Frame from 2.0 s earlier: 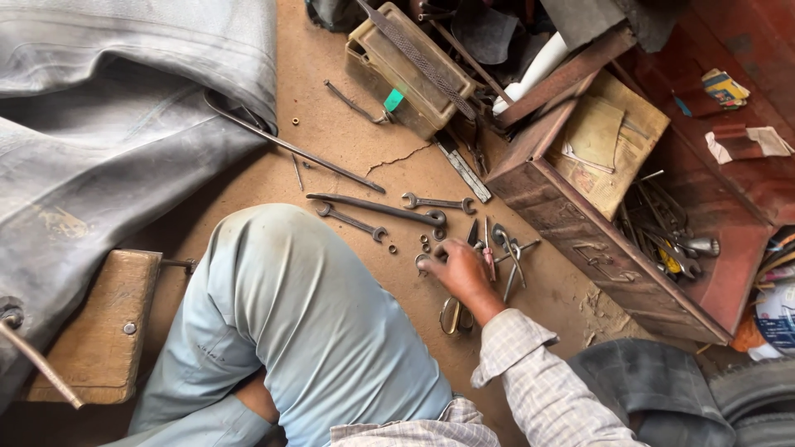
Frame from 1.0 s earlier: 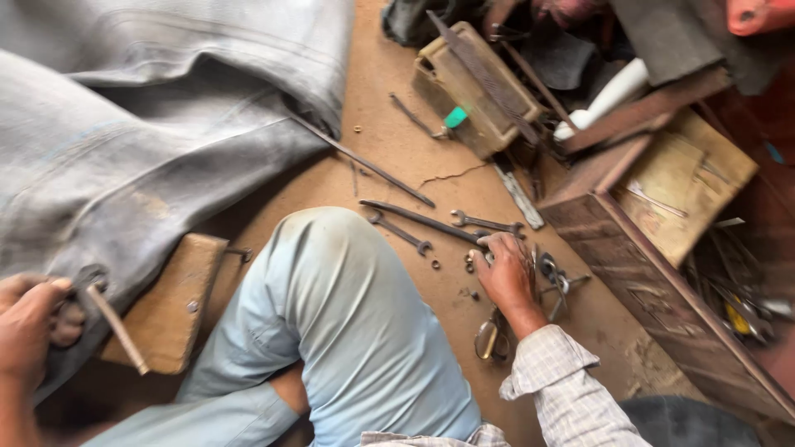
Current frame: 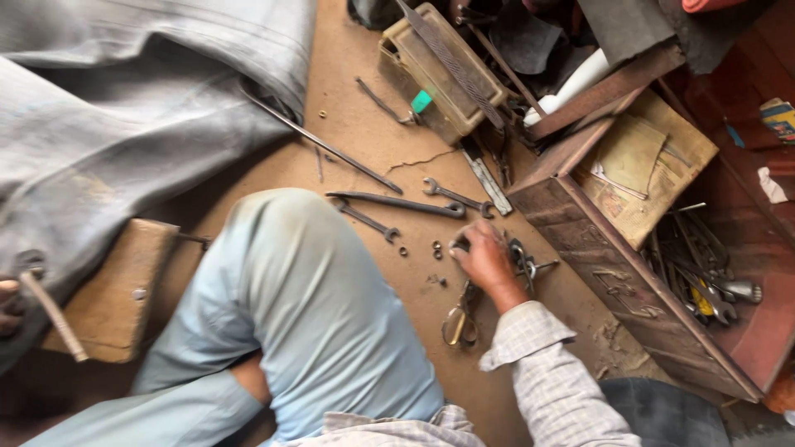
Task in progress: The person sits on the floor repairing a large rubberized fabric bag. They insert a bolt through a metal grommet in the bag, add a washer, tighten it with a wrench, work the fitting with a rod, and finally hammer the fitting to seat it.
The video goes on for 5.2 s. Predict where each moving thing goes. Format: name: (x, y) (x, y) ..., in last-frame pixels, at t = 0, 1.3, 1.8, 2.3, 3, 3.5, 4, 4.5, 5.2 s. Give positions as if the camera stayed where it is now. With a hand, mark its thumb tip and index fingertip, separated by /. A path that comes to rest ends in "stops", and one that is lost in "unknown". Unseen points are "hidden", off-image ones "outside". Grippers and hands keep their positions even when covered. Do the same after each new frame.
large gray rubberized bag: (124, 124) outside outside outside outside outside outside outside outside
small metal washer: (460, 245) (83, 392) (54, 327) (18, 312) (34, 312) (42, 303) (82, 302) (70, 313) (33, 314)
right hand: (452, 254)/(459, 238) (113, 384)/(106, 376) (72, 322)/(72, 311) (39, 302)/(30, 289) (63, 307)/(66, 275) (65, 289)/(36, 258) (104, 297)/(108, 269) (90, 312)/(95, 277) (65, 311)/(64, 277)

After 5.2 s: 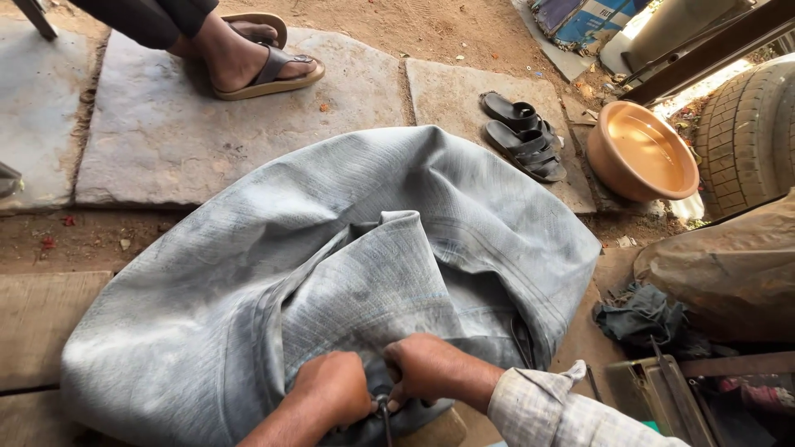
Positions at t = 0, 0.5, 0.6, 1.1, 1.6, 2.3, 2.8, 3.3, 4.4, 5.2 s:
large gray rubberized bag: (335, 279) (336, 271) (341, 269) (338, 274) (351, 277) (370, 280) (386, 268) (374, 264) (341, 277) (338, 276)
small metal washer: (381, 401) (382, 400) (385, 399) (388, 383) (385, 379) (385, 381) (389, 385) (393, 387) (381, 377) (379, 378)
left hand: (372, 409)/(346, 403) (378, 411)/(347, 402) (378, 408)/(348, 404) (368, 397)/(354, 397) (371, 389)/(352, 391) (376, 385)/(350, 393) (379, 388)/(354, 389) (384, 395)/(379, 379) (380, 391)/(373, 373) (377, 391)/(371, 373)
right hand: (393, 411)/(404, 383) (395, 408)/(402, 375) (399, 406)/(409, 376) (399, 388)/(405, 358) (396, 383)/(402, 359) (395, 384)/(408, 360) (402, 385)/(418, 364) (406, 390)/(419, 375) (398, 388)/(389, 370) (391, 391)/(383, 367)

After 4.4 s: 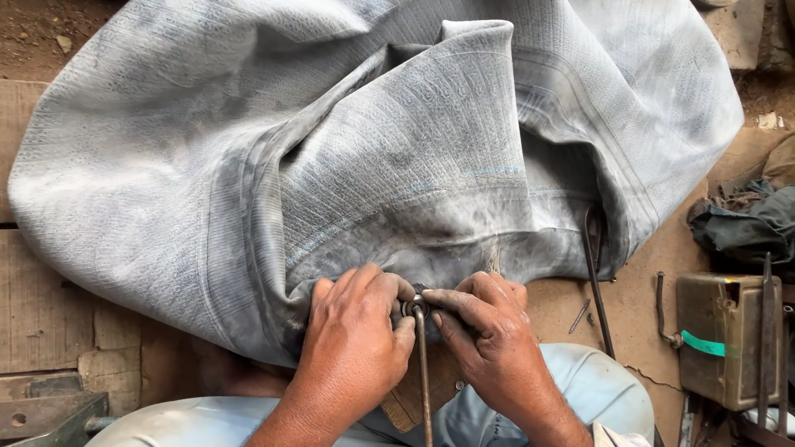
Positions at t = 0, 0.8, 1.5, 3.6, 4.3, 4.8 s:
large gray rubberized bag: (373, 155) (369, 154) (376, 156) (494, 169) (382, 181) (341, 170)
small metal washer: (416, 304) (414, 305) (417, 345) hidden hidden hidden
wide silver washer: hidden hidden hidden outside outside (388, 377)
left hand: (413, 324)/(407, 301) (409, 323)/(405, 299) (399, 317)/(400, 298) (359, 255)/(357, 243) (383, 322)/(384, 307) (370, 323)/(378, 307)
right hand: (436, 320)/(427, 295) (427, 323)/(420, 291) (435, 357)/(434, 350) outside outside (400, 383)/(397, 370)

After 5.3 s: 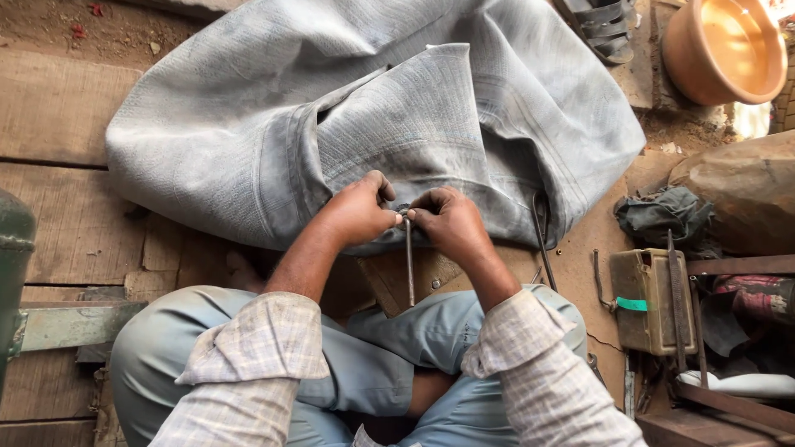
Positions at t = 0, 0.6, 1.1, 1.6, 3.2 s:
large gray rubberized bag: (373, 124) (373, 132) (368, 132) (368, 132) (392, 136)
left hand: (398, 219)/(388, 197) (400, 232)/(381, 212) (389, 220)/(386, 209) stops
right hand: (411, 212)/(417, 208) (414, 233)/(434, 219) (419, 233)/(439, 212) (418, 229)/(437, 208) (423, 221)/(424, 193)

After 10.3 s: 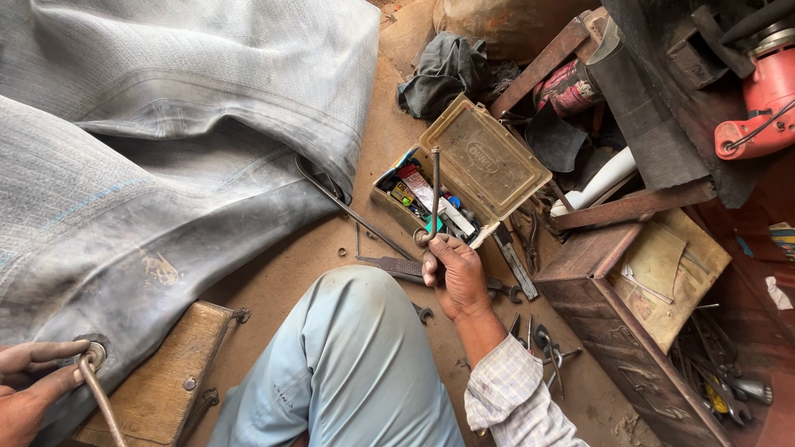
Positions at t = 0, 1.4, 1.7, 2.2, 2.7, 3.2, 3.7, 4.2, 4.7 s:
bent metal valve stem with round base: (434, 205) (396, 235) (360, 355) (279, 398) (302, 409) outside outside outside outside
small open-ended wrench: (421, 312) (421, 312) (421, 312) (421, 312) (387, 344) (339, 390) outside outside outside
left hand: (89, 366)/(83, 355) (75, 357)/(65, 339) (337, 397)/(340, 338) (272, 423)/(281, 410) (290, 438)/(315, 431) outside outside outside outside
right hand: (434, 236)/(424, 241) (433, 258)/(423, 262) (392, 335)/(383, 336) (515, 301)/(511, 296) (432, 290)/(425, 285) (395, 378)/(377, 375) outside outside outside

